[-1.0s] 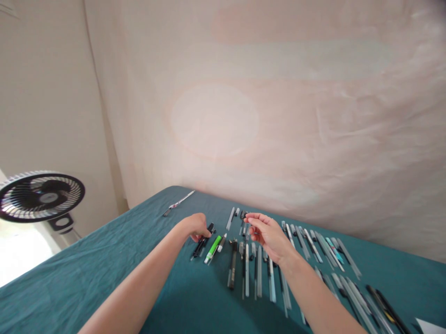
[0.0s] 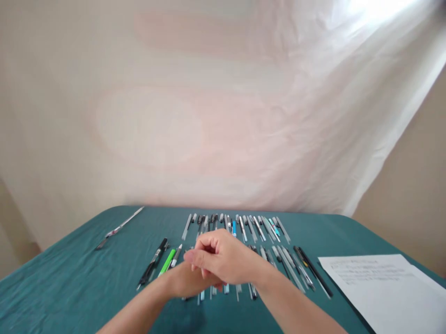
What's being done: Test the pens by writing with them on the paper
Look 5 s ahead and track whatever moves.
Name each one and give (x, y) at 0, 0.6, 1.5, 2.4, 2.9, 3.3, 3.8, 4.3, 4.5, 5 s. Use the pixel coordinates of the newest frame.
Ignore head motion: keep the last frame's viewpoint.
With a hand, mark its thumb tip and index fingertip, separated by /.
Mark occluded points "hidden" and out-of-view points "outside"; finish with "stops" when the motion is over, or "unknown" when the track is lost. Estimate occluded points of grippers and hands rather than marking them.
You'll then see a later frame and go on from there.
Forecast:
frosted clear pen barrel: (283, 230) (283, 230) (283, 230) (287, 225) (275, 214) (259, 224) (247, 226) (226, 224) (228, 225) (235, 230)
thin black ink refill: hidden hidden hidden hidden hidden hidden (255, 247) (261, 239) stops
right hand: (188, 259)/(198, 273) (258, 305)/(259, 315) (276, 253)/(277, 260) (286, 229)/(288, 226) (279, 224)/(276, 225) (268, 245)/(270, 247) (269, 259)/(265, 259) (275, 248)/(267, 251) (275, 249)/(267, 252) (274, 243)/(268, 247)

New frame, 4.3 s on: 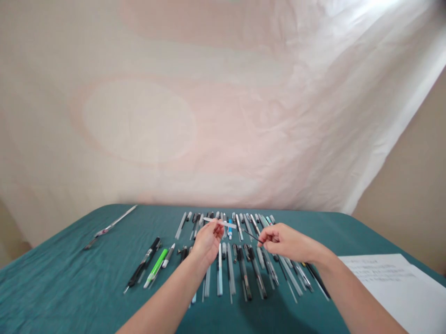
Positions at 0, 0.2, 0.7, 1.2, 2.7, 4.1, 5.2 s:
frosted clear pen barrel: (220, 223) (222, 223) (229, 229) (236, 229) (237, 232) (234, 231) (230, 230)
small black pen end plug: hidden hidden hidden (276, 223) (278, 223) (252, 227) (251, 228)
left hand: (218, 221)/(219, 221) (219, 222)/(220, 222) (227, 226)/(227, 228) (233, 229)/(233, 230) (234, 233)/(235, 234) (231, 231)/(231, 232) (228, 230)/(228, 231)
right hand: (270, 248)/(261, 250) (270, 249)/(261, 251) (269, 242)/(263, 247) (279, 211)/(275, 212) (279, 225)/(275, 225) (257, 230)/(253, 227) (255, 229)/(253, 233)

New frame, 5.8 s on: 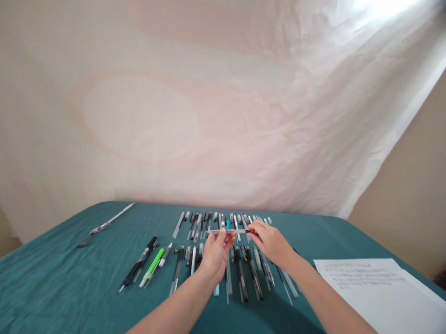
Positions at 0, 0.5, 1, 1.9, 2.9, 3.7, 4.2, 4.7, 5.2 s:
frosted clear pen barrel: (228, 231) (228, 230) (229, 232) (231, 233) (230, 232) (233, 229) (260, 236) (386, 260) (394, 283)
small black pen end plug: (248, 231) (248, 230) (248, 232) hidden hidden hidden (277, 238) (418, 259) (427, 290)
left hand: (225, 230)/(225, 232) (225, 230)/(225, 232) (226, 231)/(226, 232) (228, 230)/(228, 233) (229, 230)/(230, 232) (231, 228)/(231, 229) (252, 238)/(255, 239) (298, 326)/(302, 325) (294, 332)/(296, 328)
right hand: (252, 234)/(248, 234) (250, 233)/(247, 233) (250, 227)/(248, 240) (251, 230)/(253, 242) (251, 233)/(255, 242) (253, 228)/(256, 244) (255, 235)/(245, 231) (352, 257)/(356, 264) (365, 277)/(362, 277)

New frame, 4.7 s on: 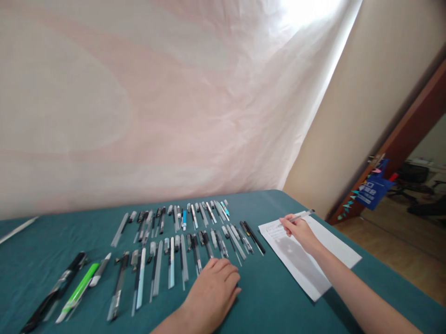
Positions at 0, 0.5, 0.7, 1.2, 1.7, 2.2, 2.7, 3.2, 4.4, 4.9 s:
frosted clear pen barrel: (298, 216) (302, 230) (301, 228) (302, 228) (301, 228) (302, 227) (303, 228) (302, 228) (307, 226) (270, 217)
small black pen end plug: (312, 211) (316, 228) (314, 222) (315, 222) (314, 222) (314, 222) (316, 222) (314, 222) (321, 221) (279, 224)
left hand: (240, 288)/(244, 285) (238, 293)/(241, 289) (238, 294)/(240, 289) (238, 289)/(240, 286) (239, 288)/(240, 287) (239, 288)/(240, 287) (239, 288)/(240, 287) (239, 288)/(240, 287) (239, 288)/(240, 289) (223, 268)/(226, 268)
right hand: (280, 219)/(283, 224) (288, 231)/(286, 232) (288, 231)/(291, 236) (290, 231)/(292, 236) (289, 231)/(292, 237) (290, 231)/(292, 236) (290, 231)/(292, 236) (290, 231)/(292, 236) (293, 229)/(295, 235) (260, 214)/(256, 214)

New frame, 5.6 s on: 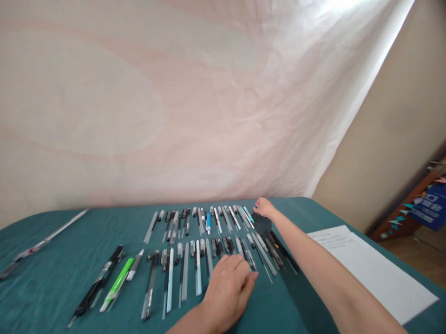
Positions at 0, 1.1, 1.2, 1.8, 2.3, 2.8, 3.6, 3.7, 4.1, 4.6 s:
frosted clear pen barrel: hidden (272, 272) (277, 288) (262, 283) (260, 290) (259, 292) (231, 254) (232, 254) (260, 214) (271, 214)
small black pen end plug: hidden (291, 294) (296, 309) (286, 310) (281, 319) (280, 322) hidden hidden hidden hidden
clear pen cap: (256, 206) (231, 246) (230, 247) (232, 249) (235, 253) (234, 253) (215, 238) (216, 237) (252, 204) (265, 205)
left hand: (254, 275)/(249, 286) (229, 241)/(231, 244) (228, 241)/(229, 244) (231, 244)/(230, 246) (231, 246)/(231, 248) (232, 246)/(231, 249) (217, 235)/(214, 233) (218, 236)/(215, 233) (220, 238)/(220, 234) (225, 244)/(229, 241)
right hand: (252, 204)/(252, 201) (256, 256)/(244, 247) (255, 265)/(245, 257) (248, 270)/(246, 267) (245, 271)/(239, 267) (243, 271)/(238, 270) (247, 267)/(247, 271) (247, 268)/(248, 273) (267, 223)/(268, 227) (276, 218)/(277, 223)

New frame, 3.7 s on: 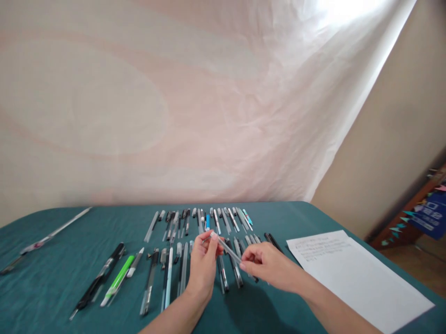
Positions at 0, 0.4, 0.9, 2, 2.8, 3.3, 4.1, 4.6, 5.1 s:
frosted clear pen barrel: (230, 251) (259, 216) (269, 216) hidden (266, 215) stops
clear pen cap: (215, 236) (250, 205) (264, 207) hidden (262, 208) stops
mint and turquoise pen barrel: (247, 217) (247, 217) (247, 217) (249, 214) (220, 244) (219, 248) (222, 246) (223, 245) (221, 242)
white ink refill: hidden hidden hidden hidden hidden hidden (235, 210) (232, 213) (228, 222)
left hand: (217, 235)/(214, 232) (218, 237)/(219, 233) (223, 242)/(227, 240) (224, 243)/(229, 245) (222, 239)/(224, 244) (223, 242)/(228, 245) (227, 246)/(232, 245) stops
right hand: (244, 267)/(244, 271) (266, 224)/(266, 229) (274, 221)/(275, 226) (249, 215)/(251, 215) (239, 223)/(238, 226) (248, 220)/(249, 220) (234, 214)/(233, 214) (230, 224)/(230, 223) (245, 210)/(246, 212)

